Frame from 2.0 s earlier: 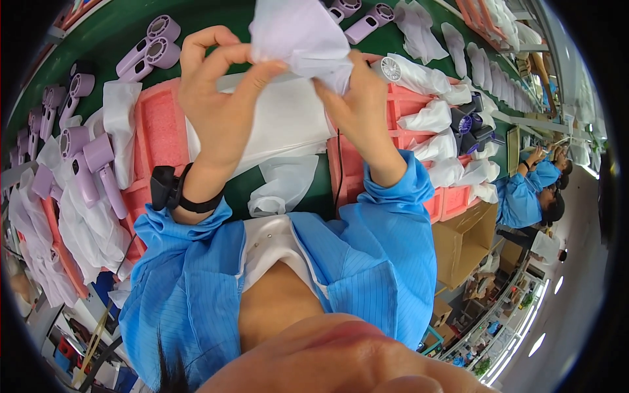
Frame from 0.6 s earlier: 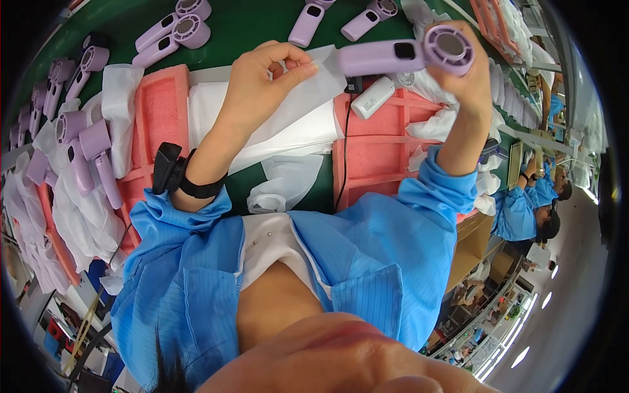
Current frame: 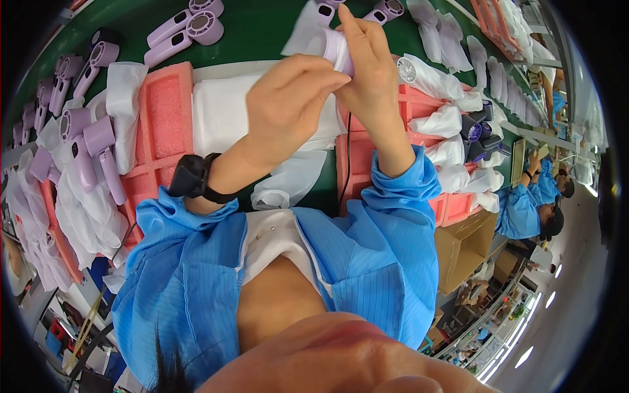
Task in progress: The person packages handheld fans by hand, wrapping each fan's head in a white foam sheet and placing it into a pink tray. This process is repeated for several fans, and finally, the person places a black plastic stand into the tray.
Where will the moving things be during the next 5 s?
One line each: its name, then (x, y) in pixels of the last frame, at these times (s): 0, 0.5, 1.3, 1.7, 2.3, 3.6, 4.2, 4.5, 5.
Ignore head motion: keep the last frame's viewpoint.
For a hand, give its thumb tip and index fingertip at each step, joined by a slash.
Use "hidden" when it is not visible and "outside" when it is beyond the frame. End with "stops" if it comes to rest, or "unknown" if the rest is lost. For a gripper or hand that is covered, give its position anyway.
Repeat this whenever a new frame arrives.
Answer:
purple handheld fan: (334, 49) (302, 58) (421, 20) (476, 54) stops
white foam sleeve: (313, 39) (302, 40) (420, 20) (476, 54) stops
purple handheld fan: (383, 13) (383, 13) (383, 13) (397, 27) (411, 64) (335, 68) (337, 63) (359, 62) (330, 34)
white foam sleeve: hidden hidden (275, 108) (253, 107) (304, 94) (315, 55) (319, 57) (344, 55) (325, 29)
left hand: (327, 83)/(332, 68) (314, 84)/(320, 32) (300, 60)/(289, 46) (319, 106)/(315, 97) (316, 78)/(313, 75) (322, 63)/(319, 45) (333, 83)/(331, 60) (334, 93)/(351, 60) (326, 89)/(286, 38)
right hand: (321, 72)/(332, 18) (321, 87)/(339, 33) (390, 31)/(399, 23) (410, 20)/(416, 7) (428, 75)/(436, 45) (323, 83)/(333, 42) (320, 79)/(338, 41) (329, 81)/(360, 33) (335, 68)/(344, 46)

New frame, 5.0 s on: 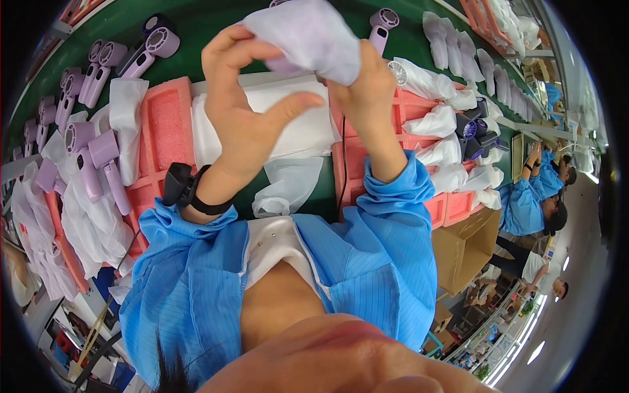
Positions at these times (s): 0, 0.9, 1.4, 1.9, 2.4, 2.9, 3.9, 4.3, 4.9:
purple handheld fan: (307, 41) (316, 53) (424, 16) (452, 41) stops
white foam sleeve: (307, 37) (309, 46) (424, 16) (452, 43) stops
purple handheld fan: (381, 29) (381, 29) (381, 29) (396, 20) (388, 64) (302, 81) (304, 77) (283, 64) (416, 14)
white foam sleeve: hidden (278, 121) (253, 114) (298, 98) (280, 80) (268, 63) (297, 58) (282, 59) (416, 14)
left hand: (315, 94)/(274, 48) (269, 54)/(247, 40) (321, 118)/(316, 111) (312, 92)/(306, 86) (297, 70)/(293, 66) (273, 55)/(275, 45) (306, 96)/(301, 43) (311, 85)/(296, 60) (325, 109)/(317, 95)
right hand: (327, 75)/(333, 52) (350, 78)/(358, 55) (410, 27)/(411, 13) (412, 29)/(415, 2) (408, 73)/(419, 36) (301, 85)/(299, 35) (297, 106)/(312, 58) (316, 73)/(325, 47) (398, 25)/(414, 24)

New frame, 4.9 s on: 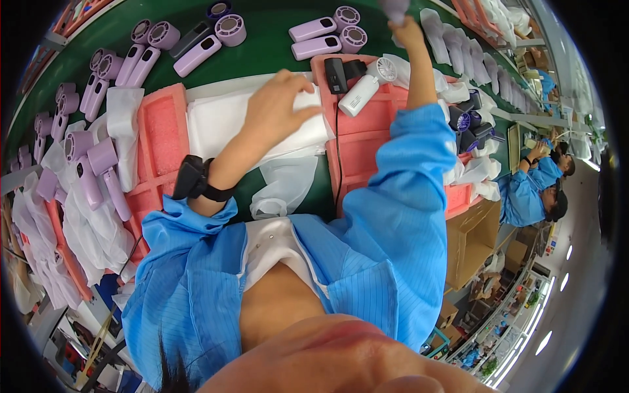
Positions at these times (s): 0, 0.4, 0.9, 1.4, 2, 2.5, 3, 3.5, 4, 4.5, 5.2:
purple handheld fan: (396, 10) (379, 12) stops
white foam sleeve: (396, 10) (379, 13) stops
purple handheld fan: (328, 44) (329, 41) (314, 59) (215, 85) (269, 77) (321, 57) (296, 42) (298, 40) (340, 15) stops
white foam sleeve: (241, 123) (244, 121) (280, 100) (267, 61) (257, 48) (316, 46) (301, 36) (295, 36) (340, 17) stops
purple handheld fan: (325, 25) (325, 25) (325, 25) (325, 25) (325, 25) (325, 25) (325, 25) (325, 25) (372, 32) (405, 33) (289, 59)
white foam sleeve: hidden hidden hidden hidden hidden hidden hidden (265, 118) (247, 120) (284, 107) (268, 55)
left hand: (315, 109)/(307, 96) (313, 112)/(307, 106) (290, 69)/(289, 68) (257, 49)/(258, 45) (273, 62)/(271, 51) (306, 89)/(310, 51) (290, 71)/(258, 36) (251, 49)/(235, 40) (312, 116)/(307, 109) (303, 89)/(297, 87) (295, 83)/(298, 70)
right hand: (383, 22)/(399, 20) (349, 47)/(347, 27) (369, 64)/(382, 24) (319, 80)/(345, 30) (278, 87)/(286, 39) (302, 73)/(324, 21) (300, 83)/(307, 50) (302, 60)/(308, 47) (376, 24)/(378, 15) (422, 33)/(422, 14) (290, 80)/(290, 27)

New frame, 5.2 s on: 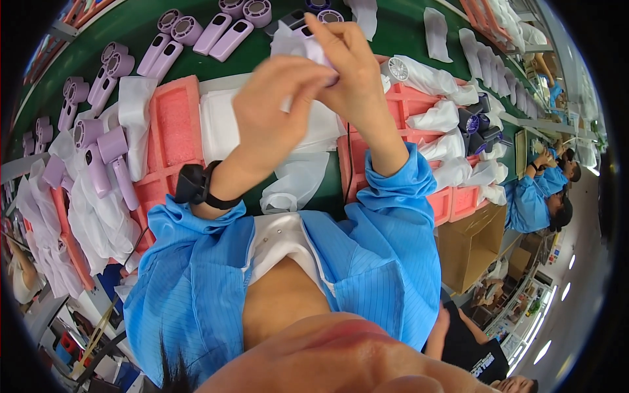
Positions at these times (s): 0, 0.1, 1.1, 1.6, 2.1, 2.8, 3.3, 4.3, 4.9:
purple handheld fan: (316, 51) (336, 51) (415, 60) (429, 36) (450, 37) (433, 34) stops
white foam sleeve: (293, 47) (315, 45) (355, 50) (430, 41) (450, 37) (433, 34) stops
purple handheld fan: (324, 20) (324, 20) (324, 20) (324, 20) (324, 20) (351, 35) (409, 92) (348, 69) (328, 50)
white foam sleeve: hidden hidden hidden (287, 118) (268, 113) (266, 117) (310, 97) (340, 53) (339, 39)
left hand: (313, 79)/(317, 66) (327, 94)/(339, 78) (316, 78)/(296, 55) (316, 89)/(306, 80) (322, 116)/(316, 104) (317, 109)/(314, 104) (313, 77)/(309, 76) (324, 86)/(338, 43) (326, 104)/(318, 47)
right hand: (307, 76)/(309, 23) (321, 61)/(338, 16) (300, 76)/(308, 45) (401, 14)/(414, 8) (439, 14)/(450, 11) (366, 41)/(356, 21) (408, 101)/(420, 59) (310, 78)/(356, 43) (312, 93)/(324, 58)

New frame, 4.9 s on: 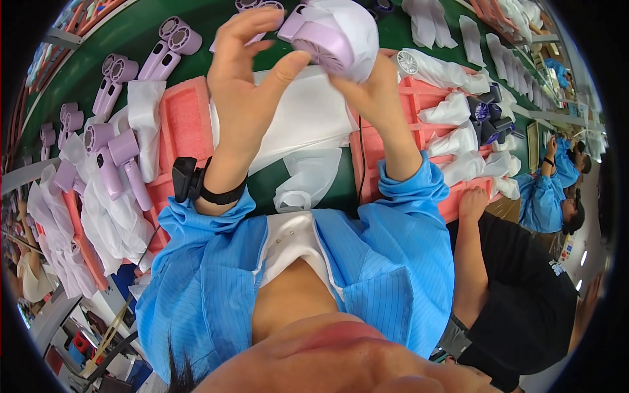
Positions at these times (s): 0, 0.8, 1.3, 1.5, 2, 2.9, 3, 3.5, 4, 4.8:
purple handheld fan: (332, 44) (335, 84) (405, 4) (427, 37) hidden hidden hidden hidden hidden hidden
white foam sleeve: (344, 34) (326, 79) (405, 5) (427, 37) hidden hidden hidden hidden hidden hidden
dark navy handheld fan: (379, 8) (379, 8) (379, 8) (413, 19) (502, 106) (492, 88) stops
purple handheld fan: (303, 21) (303, 21) (303, 21) (303, 21) (303, 21) (380, 21) (398, 11) (344, 49) (343, 50) (304, 48)
white foam sleeve: hidden hidden (261, 112) (284, 105) (292, 103) (306, 99) (309, 94) (299, 47) (325, 49) (302, 50)
left hand: (334, 99)/(322, 42) (288, 59)/(277, 51) (324, 114)/(317, 106) (339, 115)/(334, 108) unknown
right hand: (321, 89)/(331, 54) (352, 86)/(349, 72) (381, 11)/(393, 9) (389, 16)/(404, 19) (501, 110)/(508, 101) (398, 30)/(389, 6) (413, 23)/outside (324, 75)/(328, 24) (325, 68)/(331, 25) (316, 74)/(331, 49)

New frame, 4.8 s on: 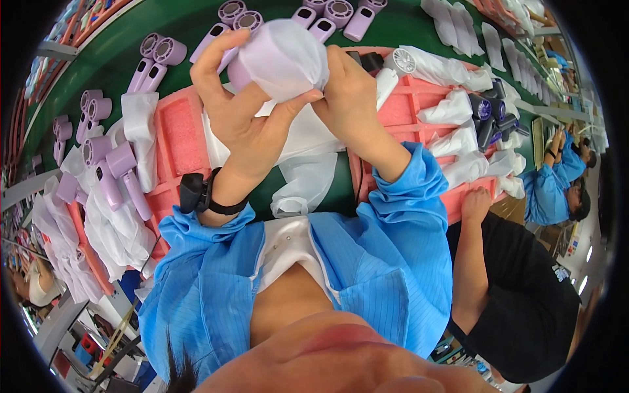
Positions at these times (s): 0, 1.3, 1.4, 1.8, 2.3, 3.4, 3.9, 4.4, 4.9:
purple handheld fan: (275, 63) (436, 22) (436, 22) (436, 22) (436, 22) (436, 22) (436, 22) hidden hidden
white foam sleeve: (285, 59) (436, 24) (436, 24) (436, 24) (436, 24) (436, 24) (436, 24) hidden hidden
purple handheld fan: (363, 19) (374, 23) (394, 24) (382, 53) (351, 47) (313, 70) (292, 56) (453, 35) (460, 41)
white foam sleeve: hidden (289, 106) (300, 108) (298, 85) (253, 34) (295, 56) (299, 52) (453, 37) (460, 41)
left hand: (318, 82)/(292, 60) (321, 103)/(314, 100) (322, 96)/(318, 94) (308, 70)/(307, 70) (276, 48)/(277, 44) (323, 90)/(316, 41) (328, 82)/(305, 57) (330, 97)/(319, 90) (331, 117)/(327, 106)
right hand: (308, 78)/(322, 51) (386, 14)/outside (410, 20)/outside (410, 53)/(420, 23) (369, 56)/(380, 20) (314, 91)/(340, 37) (316, 74)/(328, 43) (411, 18)/(423, 13) (405, 28)/(404, 8)

